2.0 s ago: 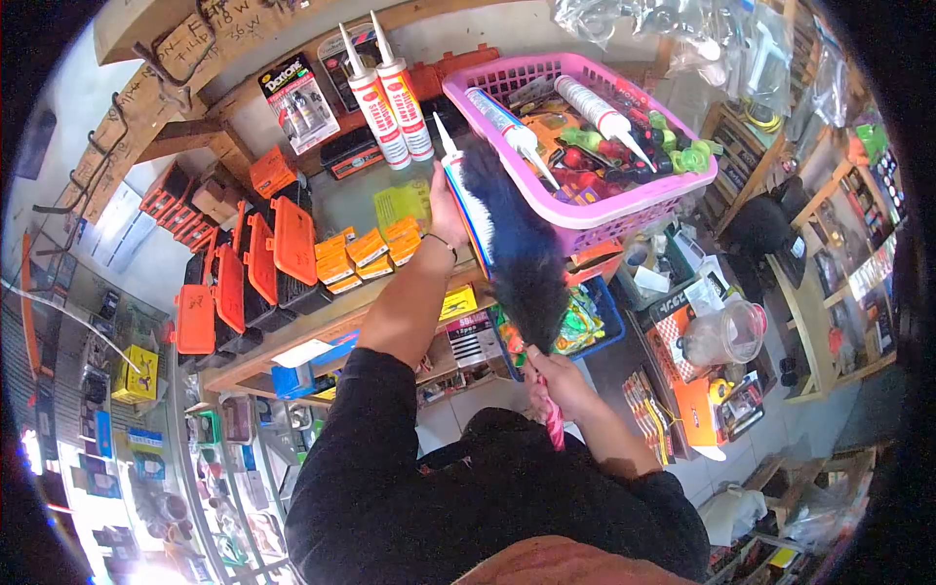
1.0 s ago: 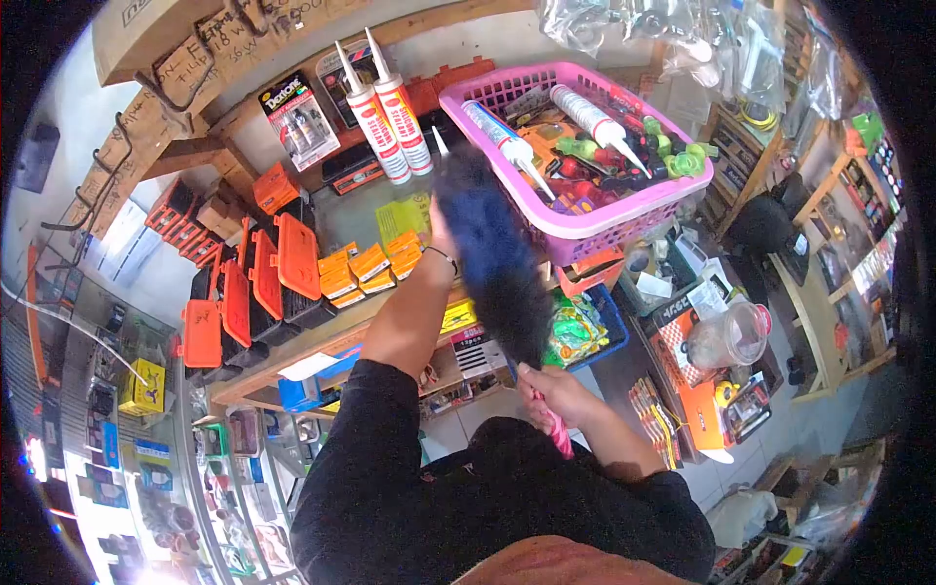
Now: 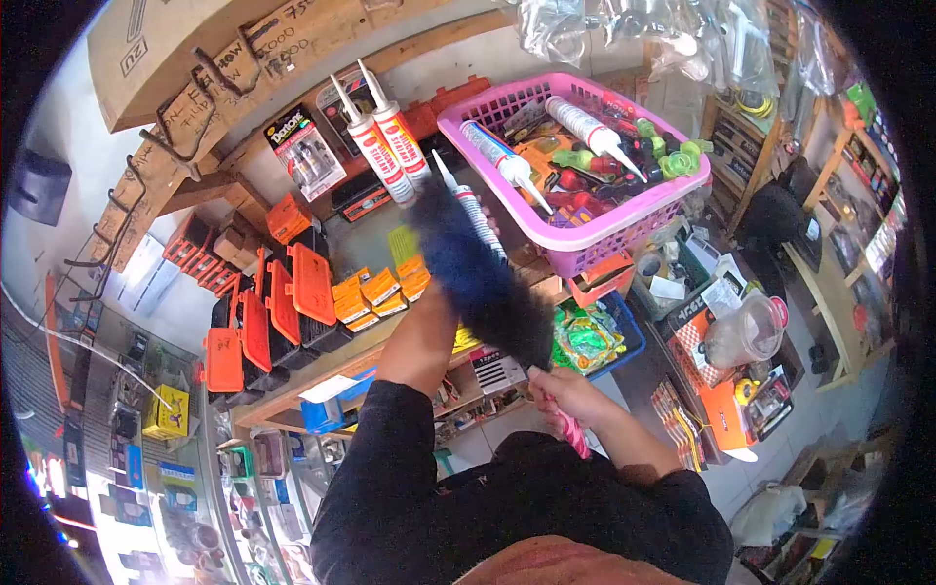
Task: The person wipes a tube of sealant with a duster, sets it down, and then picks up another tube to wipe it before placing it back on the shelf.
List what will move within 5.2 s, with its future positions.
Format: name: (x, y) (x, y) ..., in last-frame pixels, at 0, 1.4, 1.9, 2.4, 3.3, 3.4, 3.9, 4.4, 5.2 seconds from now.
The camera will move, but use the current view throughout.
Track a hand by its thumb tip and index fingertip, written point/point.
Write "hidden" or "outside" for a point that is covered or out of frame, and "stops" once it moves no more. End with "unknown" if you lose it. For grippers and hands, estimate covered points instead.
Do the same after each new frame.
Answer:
blue-black feather duster with pink handle: (488, 297) (514, 285) (531, 287) (515, 303) (517, 284) (503, 285) (520, 278) (500, 286) (492, 295)
white silicone sealant tube: (478, 224) (459, 220) (474, 240) (477, 214) (477, 239) (468, 225) (476, 236) (474, 221) (466, 219)
left hand: (437, 201)/(467, 191) (441, 203)/(473, 192) (443, 197)/(475, 186) (482, 229)/(468, 211) (445, 198)/(478, 189) (446, 201)/(478, 192) (442, 201)/(471, 190) (449, 206)/(484, 199) (442, 194)/(484, 187)
right hand: (531, 371)/(545, 400) (545, 362)/(558, 391) (547, 372)/(563, 402) (556, 395)/(573, 421) (528, 380)/(539, 410) (526, 381)/(538, 411) (530, 377)/(538, 408) (531, 379)/(541, 410) (524, 384)/(537, 415)

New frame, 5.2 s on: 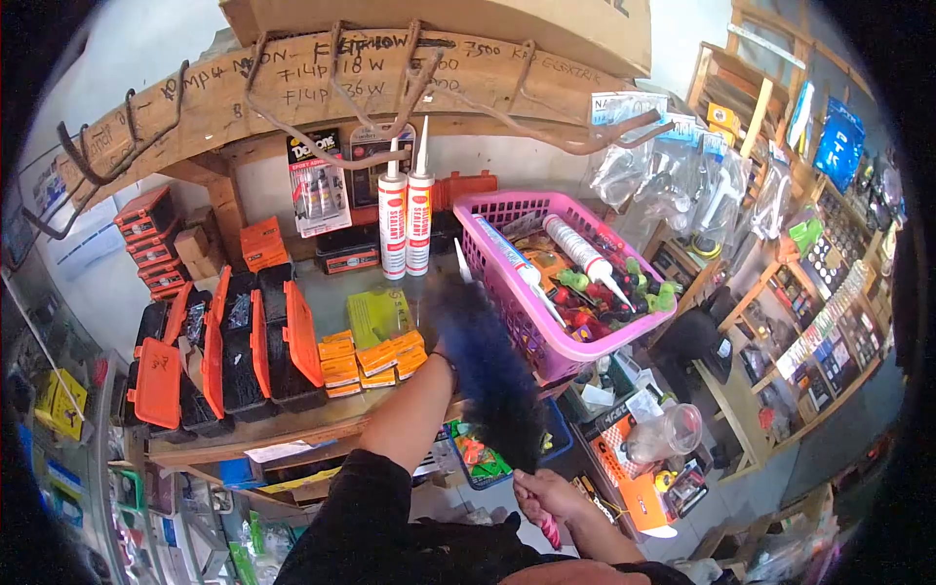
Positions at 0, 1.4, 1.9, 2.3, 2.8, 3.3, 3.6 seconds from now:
blue-black feather duster with pink handle: (494, 388) (512, 380) (523, 376) (502, 390) (511, 385) (520, 378) (517, 379)
white silicone sealant tube: (471, 310) (472, 329) (479, 335) (470, 317) (473, 331) stops

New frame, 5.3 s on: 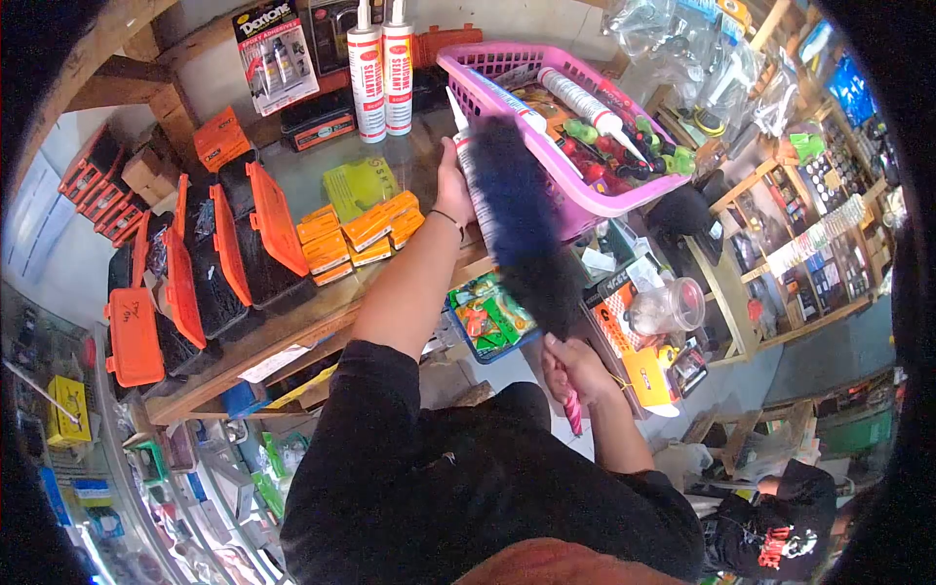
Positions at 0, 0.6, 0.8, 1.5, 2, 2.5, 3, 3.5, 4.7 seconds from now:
blue-black feather duster with pink handle: (526, 241) (534, 246) (509, 253) (524, 244) (535, 247) (537, 253) (538, 249) (518, 252) (512, 252)
left hand: (449, 138)/(490, 138) (443, 136)/(491, 135) (441, 140)/(484, 132) (442, 135)/(487, 131) (447, 135)/(490, 135) (444, 132)/(497, 135) (445, 132)/(494, 137) (466, 148)/(476, 131) (451, 138)/(485, 149)

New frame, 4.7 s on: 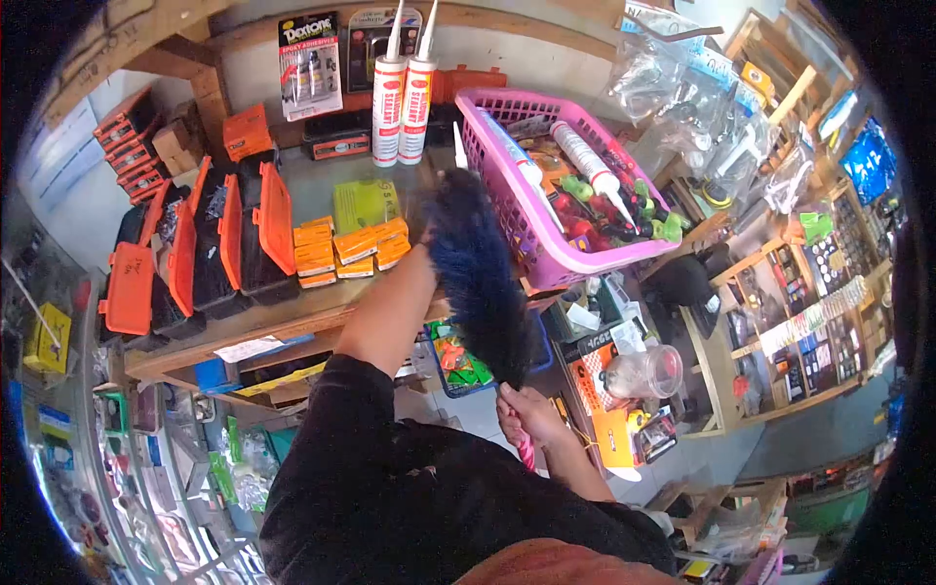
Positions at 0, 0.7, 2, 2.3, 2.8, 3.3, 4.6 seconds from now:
white silicone sealant tube: (465, 212) (461, 228) (471, 214) (460, 203) (465, 201) (448, 225) (453, 248)

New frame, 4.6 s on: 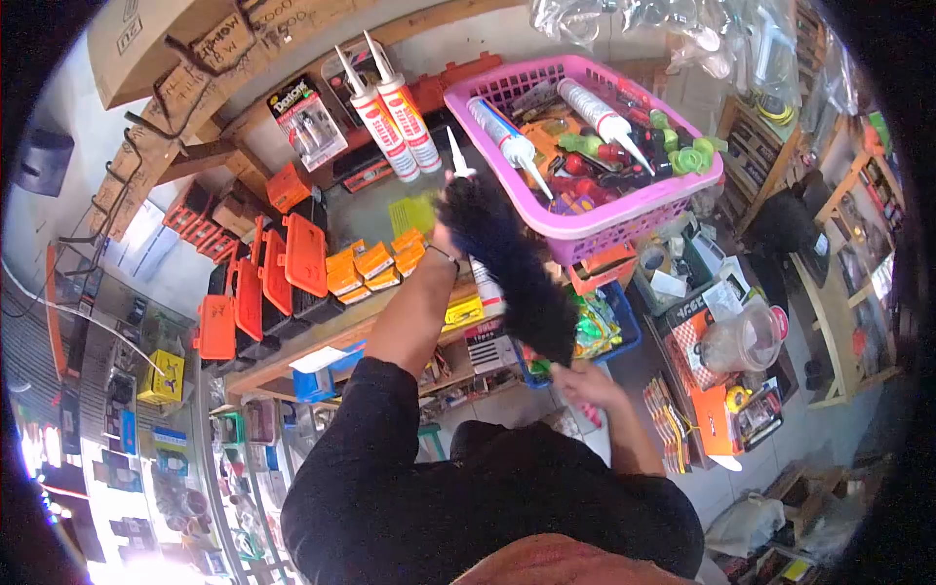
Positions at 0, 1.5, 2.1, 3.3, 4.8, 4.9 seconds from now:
white silicone sealant tube: (475, 241) (417, 417) (435, 313) (390, 136) (381, 135) (381, 135)
left hand: (457, 182)/(472, 178) (410, 388)/(427, 371) (406, 275)/(405, 251) (331, 190)/(318, 166) (389, 123)/(371, 111) (387, 127)/(371, 110)
right hand: (556, 371)/(567, 389) (524, 284)/(533, 275) (441, 332)/(456, 291) (384, 174)/(418, 141) (401, 186)/(414, 149) (401, 185)/(413, 148)

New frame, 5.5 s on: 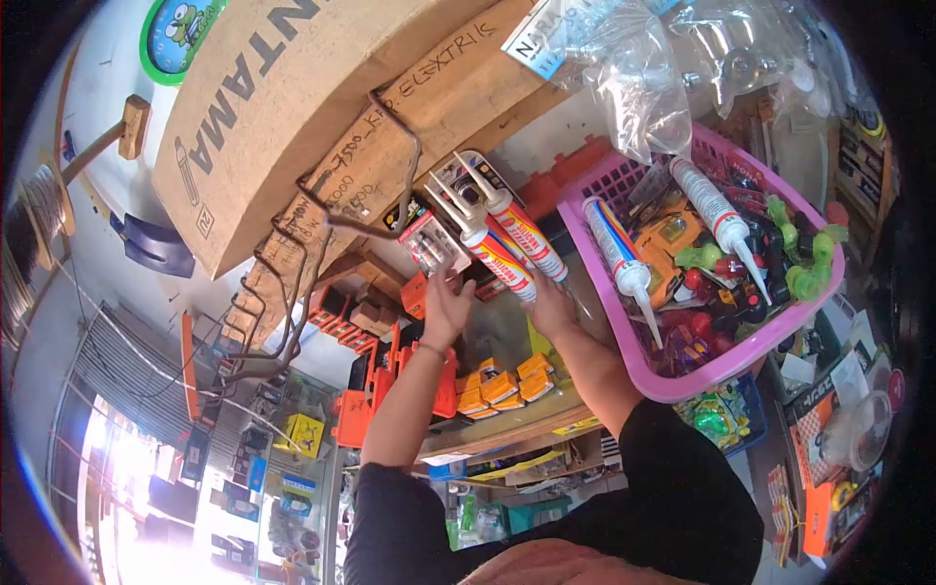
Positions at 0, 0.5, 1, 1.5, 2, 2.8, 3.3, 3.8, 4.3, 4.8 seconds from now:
white silicone sealant tube: (617, 252) (617, 252) (617, 252) (617, 252) (617, 252) (618, 243) (626, 236) (620, 251) (527, 396) (467, 521)
left hand: (469, 283)/(451, 264) (230, 533)/(213, 522) outside outside outside (629, 297)/(657, 266) (637, 273)/(654, 250) (612, 289)/(609, 274) (400, 517)/(392, 489) (391, 523)/(439, 494)
right hand: (526, 304)/(536, 269) (526, 303)/(540, 264) (556, 350)/(566, 330) (605, 426)/(606, 419) (631, 437)/(629, 431) (664, 356)/(666, 338) (668, 333)/(661, 274) (672, 330)/(659, 290) (625, 420)/(611, 405) outside/(481, 572)

